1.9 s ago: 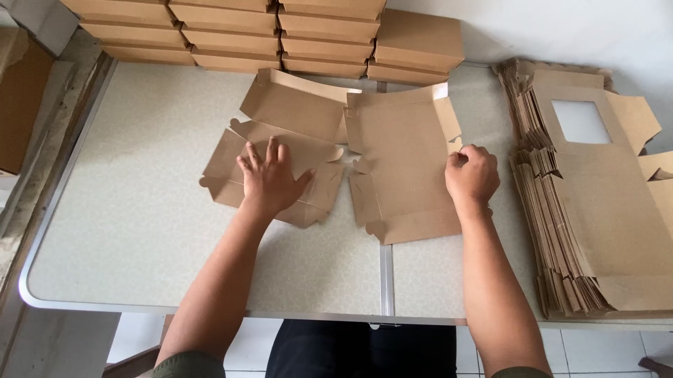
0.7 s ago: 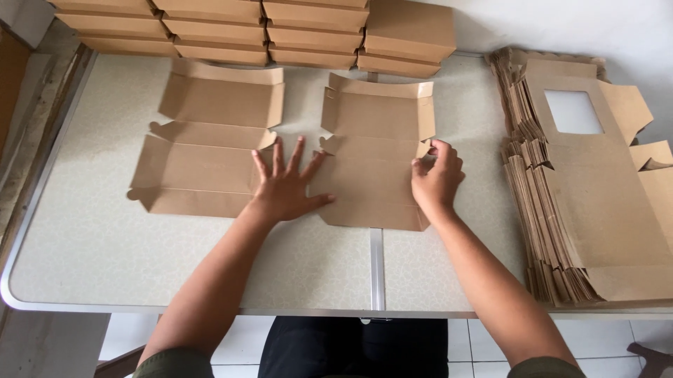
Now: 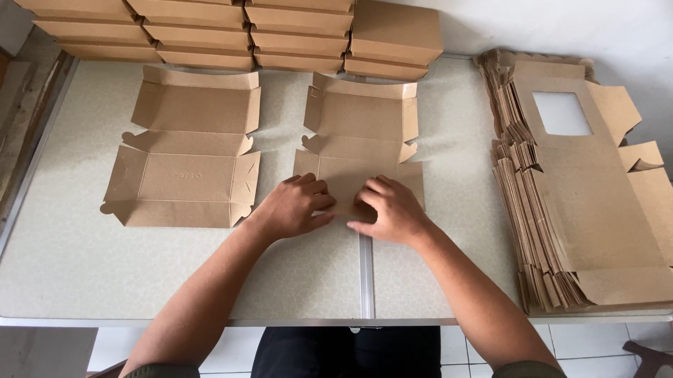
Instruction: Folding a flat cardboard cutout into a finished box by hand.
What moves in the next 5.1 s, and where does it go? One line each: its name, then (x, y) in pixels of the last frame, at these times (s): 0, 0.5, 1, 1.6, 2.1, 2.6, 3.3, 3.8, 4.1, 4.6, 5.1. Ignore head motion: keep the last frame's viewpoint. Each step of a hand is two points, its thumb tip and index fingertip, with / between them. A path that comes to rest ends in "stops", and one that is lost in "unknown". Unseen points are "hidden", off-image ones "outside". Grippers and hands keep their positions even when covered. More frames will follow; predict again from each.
flat brown cardboard box cutout: (360, 150) (340, 148) (340, 148) (342, 157) (350, 150) (348, 147) (347, 140) (351, 136) (332, 151) (329, 147) (328, 137)
left hand: (335, 214)/(327, 207) (309, 191)/(300, 179) (324, 188)/(323, 163) (348, 214)/(349, 180) (333, 204)/(330, 173) (334, 201)/(329, 175) (324, 199)/(321, 185) (328, 199)/(330, 173) (309, 176)/(321, 177) (333, 194)/(313, 188) (323, 187)/(315, 170)
right hand: (352, 225)/(358, 205) (381, 193)/(387, 185) (389, 181)/(383, 175) (355, 210)/(362, 201) (385, 202)/(385, 188) (358, 203)/(359, 181) (374, 192)/(361, 170) (399, 173)/(393, 178) (405, 170)/(396, 180) (366, 199)/(380, 203) (398, 178)/(397, 179)

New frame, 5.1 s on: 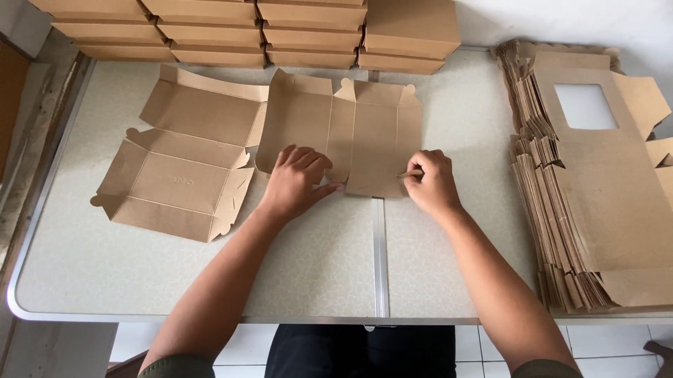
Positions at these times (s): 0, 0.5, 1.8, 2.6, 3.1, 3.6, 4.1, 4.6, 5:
flat brown cardboard box cutout: (342, 134) (340, 131) (349, 131) (339, 141) (338, 138) (339, 134) (343, 135) (346, 142) (353, 168)
left hand: (337, 185)/(329, 168) (333, 192)/(330, 166) (376, 225)/(378, 177) (378, 214)/(369, 166) (381, 210)/(369, 164) (382, 212)/(371, 162) (379, 208)/(374, 162) (363, 193)/(359, 179) (349, 188)/(336, 196)
right hand: (413, 175)/(412, 176) (389, 203)/(392, 173) (380, 184)/(389, 162) (378, 192)/(399, 148) (390, 196)/(396, 154) (397, 206)/(393, 158) (393, 197)/(395, 154) (418, 161)/(436, 129) (422, 175)/(419, 143)

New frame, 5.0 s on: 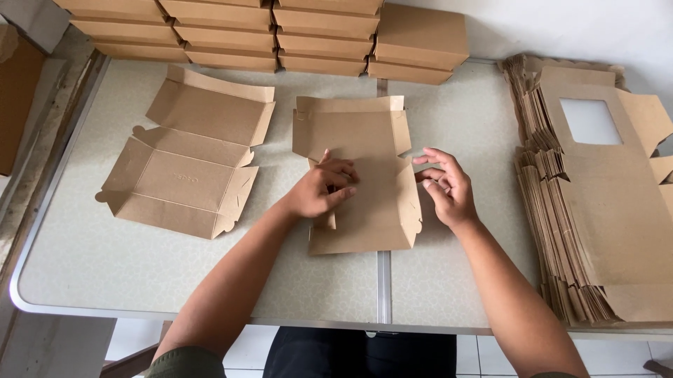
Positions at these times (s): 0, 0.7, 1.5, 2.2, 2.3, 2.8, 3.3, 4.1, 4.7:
flat brown cardboard box cutout: (360, 173) (367, 175) (415, 157) (420, 158) (420, 158) (415, 155) (421, 156) (416, 157) (414, 156)
left hand: (355, 192)/(342, 201) (349, 175)/(344, 185) (356, 185)/(362, 177) (364, 189)/(373, 184) (371, 197)/(377, 184) (371, 194)/(378, 188) (380, 194)/(388, 193) (354, 189)/(369, 189) (343, 177)/(350, 154)
right hand: (428, 183)/(426, 151) (410, 198)/(407, 204) (398, 185)/(396, 176) (384, 189)/(403, 155) (384, 190)/(400, 157) (399, 198)/(398, 169) (392, 195)/(399, 170) (419, 192)/(414, 167) (405, 194)/(405, 167)

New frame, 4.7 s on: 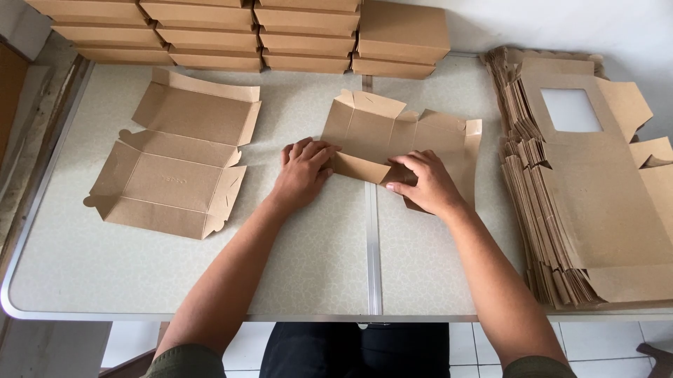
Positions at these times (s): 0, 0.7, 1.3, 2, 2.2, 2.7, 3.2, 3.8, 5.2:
flat brown cardboard box cutout: (400, 150) (397, 144) (397, 145) (394, 143) (394, 144) (391, 144) (388, 131) stops
left hand: (330, 173)/(336, 150) (320, 170)/(330, 137) (354, 191)/(364, 174) (365, 208)/(362, 161) unknown
right hand: (392, 187)/(391, 161) (398, 186)/(390, 158) (381, 172)/(390, 157) (378, 182)/(381, 158) (384, 181)/(384, 157) (388, 186)/(385, 160) (385, 176)/(381, 153) (369, 193)/(384, 175) (420, 163)/(426, 141)

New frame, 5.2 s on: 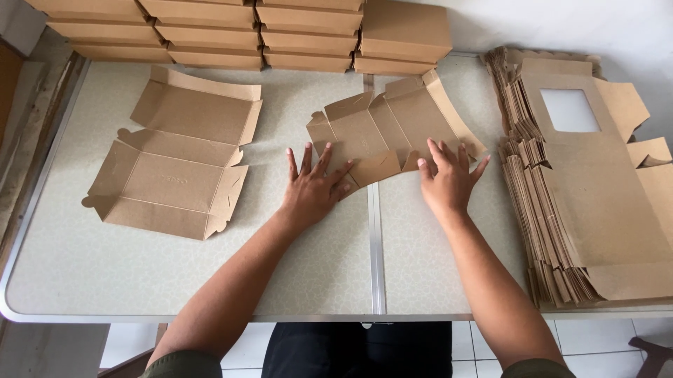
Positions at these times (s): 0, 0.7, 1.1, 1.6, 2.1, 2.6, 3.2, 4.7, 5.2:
flat brown cardboard box cutout: (392, 131) (394, 136) (397, 133) (406, 158) (408, 162) (409, 162) (412, 165) (400, 161) (394, 139)
left hand: (350, 186)/(352, 163) (344, 204)/(339, 184) (338, 171)/(335, 166) (361, 192)/(358, 177) (365, 192)/(354, 173) (367, 193)/(351, 173) (365, 196)/(349, 174) (319, 139)/(329, 159) (329, 160)/(336, 165)
right hand: (422, 163)/(428, 141) (371, 185)/(373, 156) (385, 173)/(382, 159) (411, 180)/(404, 166) (382, 192)/(391, 166) (382, 189)/(388, 166) (381, 191)/(387, 168) (362, 191)/(356, 171) (382, 175)/(371, 155)

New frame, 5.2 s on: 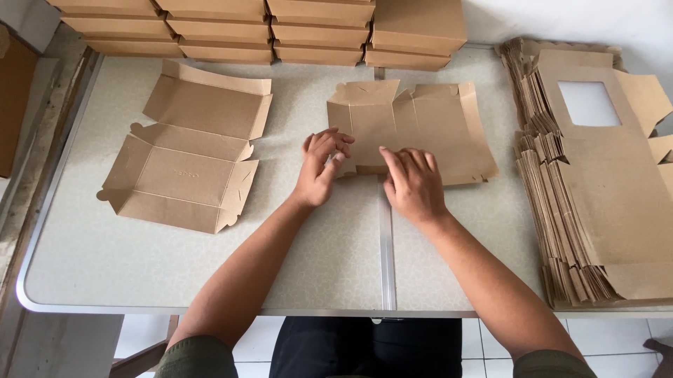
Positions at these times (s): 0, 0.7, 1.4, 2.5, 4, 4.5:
flat brown cardboard box cutout: (407, 133) (399, 161) (417, 156) (430, 159) (417, 160) (410, 151)
left hand: (340, 155)/(347, 159) (324, 150)/(325, 131) (375, 197)/(368, 178) (384, 199)/(383, 186) (380, 182)/(372, 158) (354, 169)/(361, 167)
right hand: (393, 170)/(382, 149) (394, 195)/(384, 198) (429, 181)/(421, 177) (417, 183)/(399, 170) (419, 202)/(412, 202) (375, 208)/(387, 194)

